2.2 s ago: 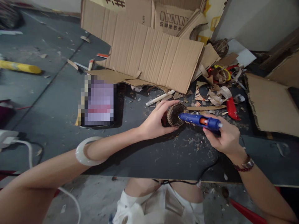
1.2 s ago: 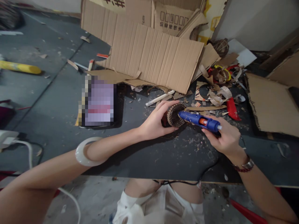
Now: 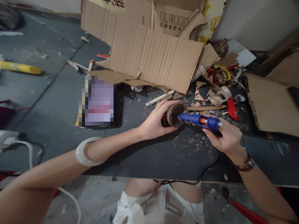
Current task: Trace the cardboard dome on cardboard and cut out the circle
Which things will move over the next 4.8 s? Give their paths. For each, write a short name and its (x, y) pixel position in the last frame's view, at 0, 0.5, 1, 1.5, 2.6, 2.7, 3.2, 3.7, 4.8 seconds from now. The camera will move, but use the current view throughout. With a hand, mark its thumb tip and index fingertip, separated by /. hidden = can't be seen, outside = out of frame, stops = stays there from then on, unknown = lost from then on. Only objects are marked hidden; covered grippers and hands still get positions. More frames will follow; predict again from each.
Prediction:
blue hot glue gun: (202, 121) (200, 122) (201, 122) (201, 120) (201, 123) (200, 125) (202, 122) (204, 118) (221, 113)
left hand: (177, 127)/(181, 103) (176, 128)/(180, 103) (177, 127)/(180, 103) (176, 127)/(180, 102) (176, 127)/(181, 103) (176, 128)/(182, 104) (177, 128)/(181, 104) (177, 127)/(180, 102) (178, 124)/(175, 97)
right hand: (203, 129)/(205, 116) (202, 129)/(203, 117) (202, 130)/(204, 118) (203, 128)/(205, 117) (202, 130)/(204, 119) (201, 133)/(203, 120) (203, 129)/(205, 118) (205, 127)/(208, 116) (217, 121)/(220, 114)

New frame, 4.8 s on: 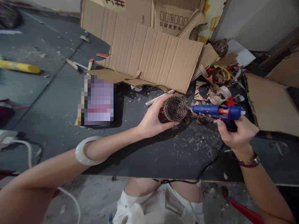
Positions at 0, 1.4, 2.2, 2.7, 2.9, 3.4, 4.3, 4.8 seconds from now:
coiled cardboard dome: (175, 109) (176, 114) (177, 114) (177, 113) (176, 114) (175, 111) (181, 134) (200, 137)
blue hot glue gun: (221, 113) (236, 100) (262, 92) (249, 92) (249, 95) (249, 96) (260, 94) (260, 94)
left hand: (178, 124)/(175, 96) (178, 131)/(178, 102) (179, 131)/(177, 104) (180, 130)/(178, 104) (180, 130)/(178, 104) (178, 128)/(177, 103) (185, 148)/(187, 114) (141, 91)/(151, 73)
right hand: (217, 121)/(220, 114) (231, 110)/(234, 106) (251, 103)/(257, 99) (239, 103)/(246, 101) (239, 107)/(245, 107) (241, 108)/(248, 110) (183, 146)/(180, 124) (191, 143)/(200, 125)

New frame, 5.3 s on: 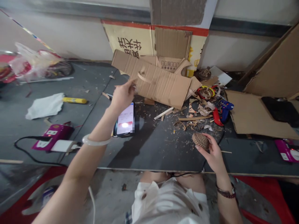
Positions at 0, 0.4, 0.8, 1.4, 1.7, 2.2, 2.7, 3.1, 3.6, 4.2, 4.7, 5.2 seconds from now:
coiled cardboard dome: (201, 141) (204, 142) (204, 142) (196, 143) (183, 148) (187, 143) (211, 144) (218, 155) (219, 140) (216, 141) (200, 139) (180, 137)
notched flat cardboard piece: (136, 76) (133, 94) (145, 108) (162, 128) (162, 128) (164, 126) (180, 128) (179, 145) (183, 145) (183, 136) (187, 135) (188, 133)
curled grey paper strip: hidden (129, 91) (145, 113) (166, 142) (165, 142) (169, 140) (154, 125) (145, 125) stops
left hand: (132, 89)/(135, 82) (128, 94)/(132, 90) unknown
right hand: (197, 146)/(202, 135) (200, 146)/(205, 136) (200, 146)/(205, 136) (194, 148)/(198, 137) (184, 154)/(182, 142) (193, 149)/(186, 138) (221, 149)/(208, 138) (229, 163)/(210, 148) (223, 147)/(216, 133) (218, 148)/(216, 135) (197, 143)/(199, 132) (178, 143)/(179, 131)

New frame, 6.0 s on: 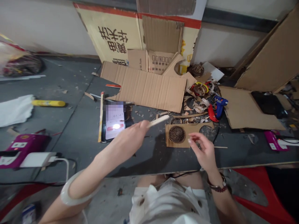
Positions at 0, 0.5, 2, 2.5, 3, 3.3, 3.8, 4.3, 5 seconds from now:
white pen: (157, 121) (197, 146) (193, 151) (188, 152) (187, 152) (187, 152) (190, 150) (201, 142) (193, 126)
left hand: (143, 132)/(149, 131) (182, 152)/(185, 152) (170, 142)/(172, 125) stops
right hand: (188, 141)/(187, 136) (186, 143)/(179, 141) (182, 147)/(185, 149) (179, 149)/(182, 152) (178, 148)/(181, 151) (178, 147)/(182, 151) (182, 145)/(184, 149) (188, 136)/(191, 140) (184, 124)/(186, 127)

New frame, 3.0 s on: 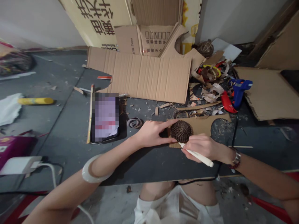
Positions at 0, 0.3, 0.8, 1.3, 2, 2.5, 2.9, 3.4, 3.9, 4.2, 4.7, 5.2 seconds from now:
white pen: (197, 155) (197, 154) (202, 152) (216, 140) (204, 120) (204, 123) (205, 128) (206, 132) (208, 134) (212, 140) (204, 142) (206, 128)
right hand: (185, 149)/(189, 152) (185, 147)/(190, 152) (190, 145)/(193, 150) (197, 133)/(201, 138) (191, 118)/(194, 121) (190, 121)/(195, 125) (192, 123)/(197, 130) (194, 126)/(200, 133) (195, 128)/(203, 136) (196, 134)/(205, 142) (191, 138)/(200, 145) (194, 126)/(202, 133)

